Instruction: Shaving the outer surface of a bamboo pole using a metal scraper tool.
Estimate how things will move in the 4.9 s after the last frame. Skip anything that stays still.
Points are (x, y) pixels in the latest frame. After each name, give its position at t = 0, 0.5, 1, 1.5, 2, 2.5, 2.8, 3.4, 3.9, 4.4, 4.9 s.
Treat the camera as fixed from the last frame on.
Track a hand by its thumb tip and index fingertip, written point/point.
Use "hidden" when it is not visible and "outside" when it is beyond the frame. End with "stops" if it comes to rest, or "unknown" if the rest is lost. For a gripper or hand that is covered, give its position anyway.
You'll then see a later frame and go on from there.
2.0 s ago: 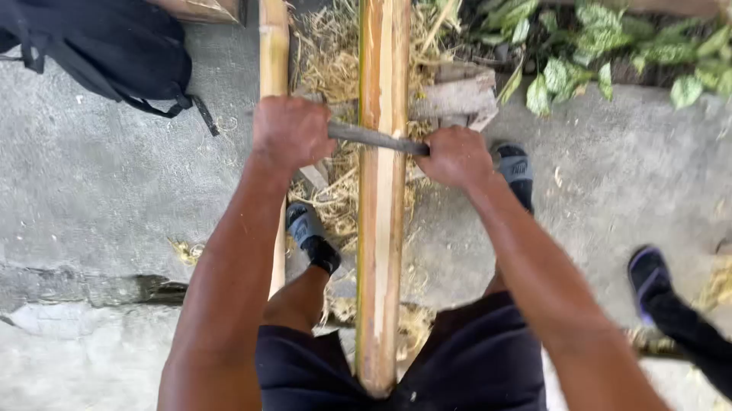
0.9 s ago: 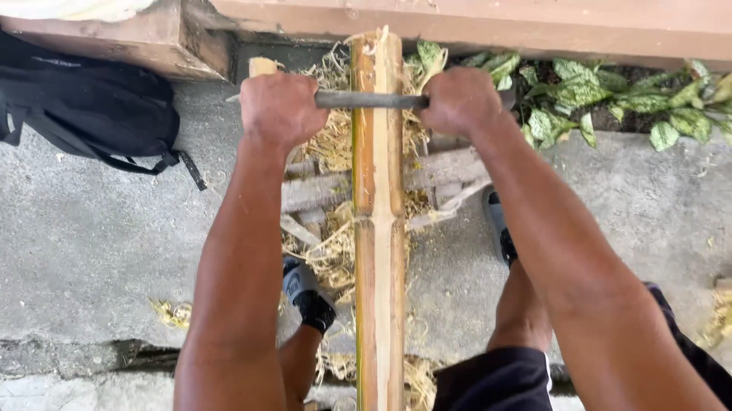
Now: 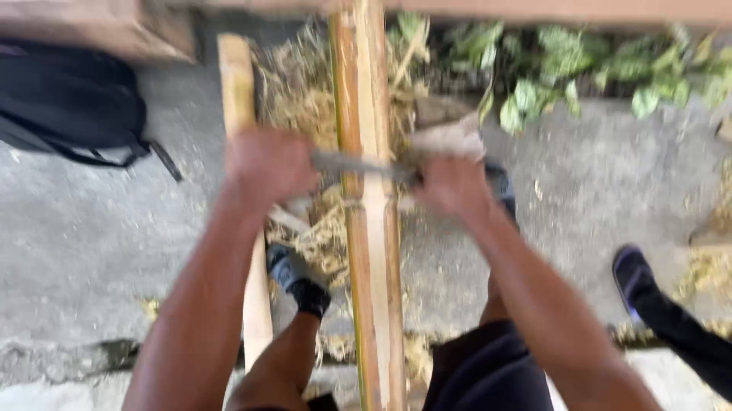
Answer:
long metal scraper blade: (361, 167) (360, 28) (386, 185) (358, 77) (347, 42) (381, 231) (386, 292) (384, 210) (380, 206) (380, 174) (378, 95)
left hand: (305, 171)/(286, 170) (309, 84)/(293, 90) (326, 191)/(317, 194) (303, 85)/(288, 81) (281, 48)/(269, 35) (322, 236)/(311, 244) (339, 302)/(330, 299) (327, 215)/(315, 225) (326, 216)/(323, 213) (316, 167)/(306, 176) (323, 113)/(302, 118)
right hand: (416, 184)/(425, 183) (418, 61)/(429, 64) (437, 195)/(448, 182) (418, 85)/(433, 85) (413, 57)/(431, 52) (430, 241)/(444, 239) (429, 304)/(438, 298) (431, 218)/(444, 220) (426, 218)/(437, 214) (429, 174)/(445, 171) (435, 113)/(442, 101)

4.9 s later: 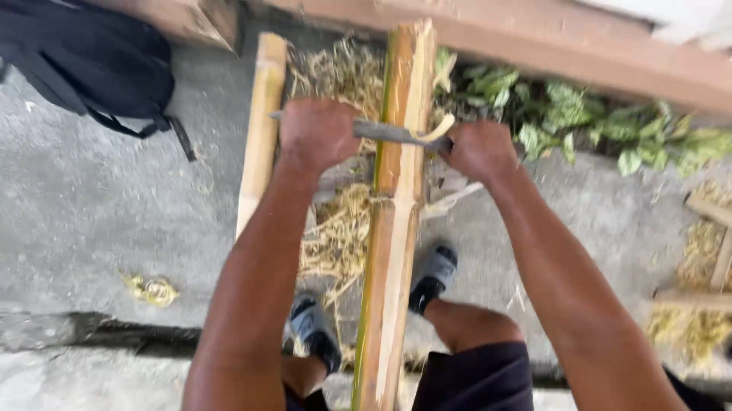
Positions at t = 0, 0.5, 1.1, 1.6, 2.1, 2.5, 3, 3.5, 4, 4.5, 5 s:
long metal scraper blade: (398, 135) (397, 206) (403, 204) (401, 194) (406, 172) (403, 107) (407, 162) (409, 156) (401, 92) (401, 220) (413, 91)
left hand: (350, 142)/(331, 144) (357, 205)/(345, 197) (372, 209)/(342, 199) (361, 190)/(343, 186) (374, 176)/(347, 169) (367, 113)/(338, 111) (366, 159)/(347, 160) (363, 151)/(341, 154) (354, 82)/(340, 75) (360, 202)/(337, 203) (360, 80)/(341, 81)
right hand: (442, 157)/(449, 148) (442, 214)/(441, 214) (452, 212)/(448, 214) (444, 212)/(445, 214) (444, 188)/(452, 191) (437, 130)/(448, 137) (451, 173)/(458, 177) (457, 166)/(452, 172) (445, 120)/(461, 128) (444, 238)/(455, 245) (456, 110)/(469, 127)

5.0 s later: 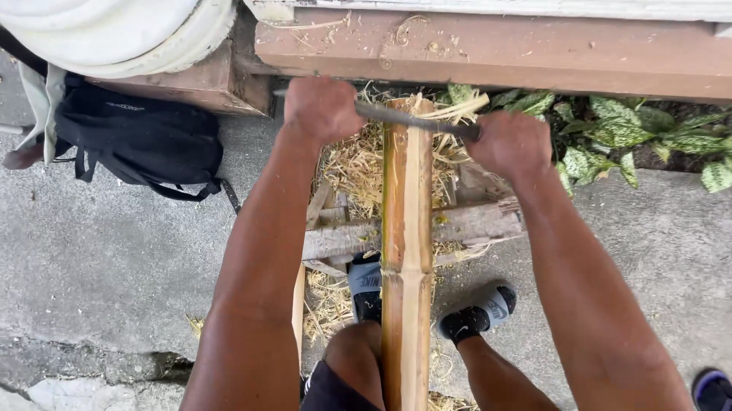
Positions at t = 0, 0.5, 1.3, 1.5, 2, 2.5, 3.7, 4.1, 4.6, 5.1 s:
long metal scraper blade: (414, 121) (405, 198) (401, 202) (402, 151) (385, 77) (378, 85) (388, 137) (381, 115) (397, 227) (384, 172)
left hand: (355, 118)/(336, 121) (345, 189)/(336, 191) (340, 194)/(331, 192) (342, 142)/(327, 147) (325, 71)/(317, 57) (319, 81)/(314, 72) (331, 137)/(315, 150) (314, 110)/(317, 103) (337, 220)/(331, 219) (327, 177)/(321, 174)
right hand: (466, 135)/(486, 151) (451, 216)/(466, 216) (462, 224)/(462, 217) (464, 169)/(477, 182) (444, 99)/(459, 107) (441, 101)/(457, 101) (453, 144)/(470, 152) (442, 120)/(459, 130) (463, 243)/(478, 249) (448, 179)/(469, 190)

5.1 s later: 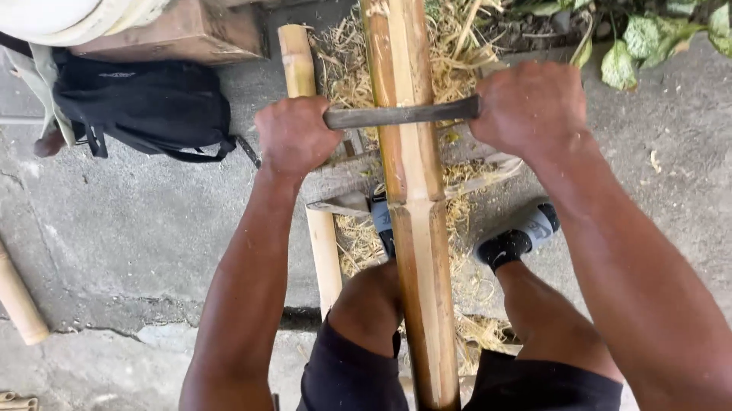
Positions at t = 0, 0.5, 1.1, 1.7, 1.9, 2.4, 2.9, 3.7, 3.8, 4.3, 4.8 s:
long metal scraper blade: (400, 114) (372, 29) (394, 164) (409, 129) (402, 112) (383, 77) (372, 87) (396, 193) (402, 209) (389, 132) (383, 45)
left hand: (335, 132)/(327, 129) (305, 47)/(298, 40) (331, 165)/(317, 170) (338, 140)/(331, 135) (327, 125)/(323, 118) (308, 91)/(303, 91) outside (337, 169)/(317, 184) (335, 200)/(326, 191) (311, 127)/(310, 121) (302, 48)/(296, 40)
right hand: (483, 111)/(512, 121) (460, 38)/(474, 21) (479, 175)/(486, 174) (490, 131)/(514, 142) (489, 117)/(504, 123) (478, 87)/(497, 86) (461, 39)/(472, 35) (476, 208)/(481, 210) (475, 227)/(485, 229) (468, 156)/(482, 163) (470, 60)/(486, 55)

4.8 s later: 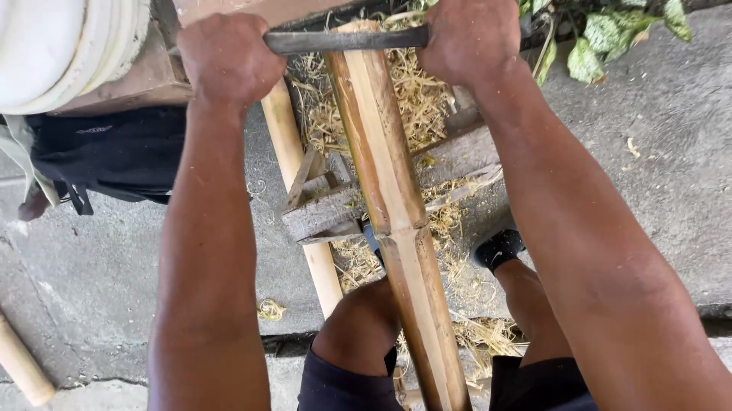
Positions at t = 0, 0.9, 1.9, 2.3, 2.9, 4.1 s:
long metal scraper blade: (345, 40) (401, 178) (401, 199) (407, 218) (409, 190) (419, 267)
left hand: (269, 55)/(264, 48) (339, 176)/(325, 166) (330, 195)/(324, 192) (350, 218)/(339, 210) (359, 170)/(345, 164) (358, 263)/(353, 262)
right hand: (431, 41)/(446, 34) (461, 188)/(468, 195) (456, 209)/(468, 218) (454, 226)/(467, 235) (455, 207)/(460, 211) (463, 278)/(470, 274)

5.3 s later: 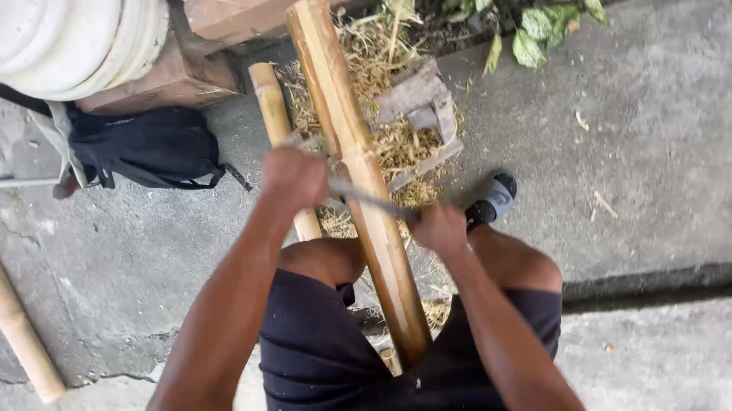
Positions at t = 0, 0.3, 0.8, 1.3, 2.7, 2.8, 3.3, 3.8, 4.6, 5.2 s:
long metal scraper blade: (371, 200) (362, 166) (363, 170) (368, 205) (365, 184) (371, 228) (368, 174) (366, 137) (365, 151) (385, 257)
left hand: (320, 189)/(311, 188) (310, 168)/(301, 166) (314, 168)/(305, 161) (317, 197)/(299, 200) (311, 178)/(303, 179) (314, 220)/(308, 221) (321, 177)/(307, 169) (303, 136)/(298, 137) (310, 146)/(309, 141) (326, 241)/(325, 243)
right hand: (410, 210)/(424, 224) (407, 182)/(416, 180) (405, 184)/(410, 187) (406, 215)/(414, 222) (407, 197)/(420, 203) (419, 234)/(425, 241) (425, 184)/(432, 197) (420, 159)/(430, 162) (418, 162)/(423, 157) (425, 266)/(428, 266)

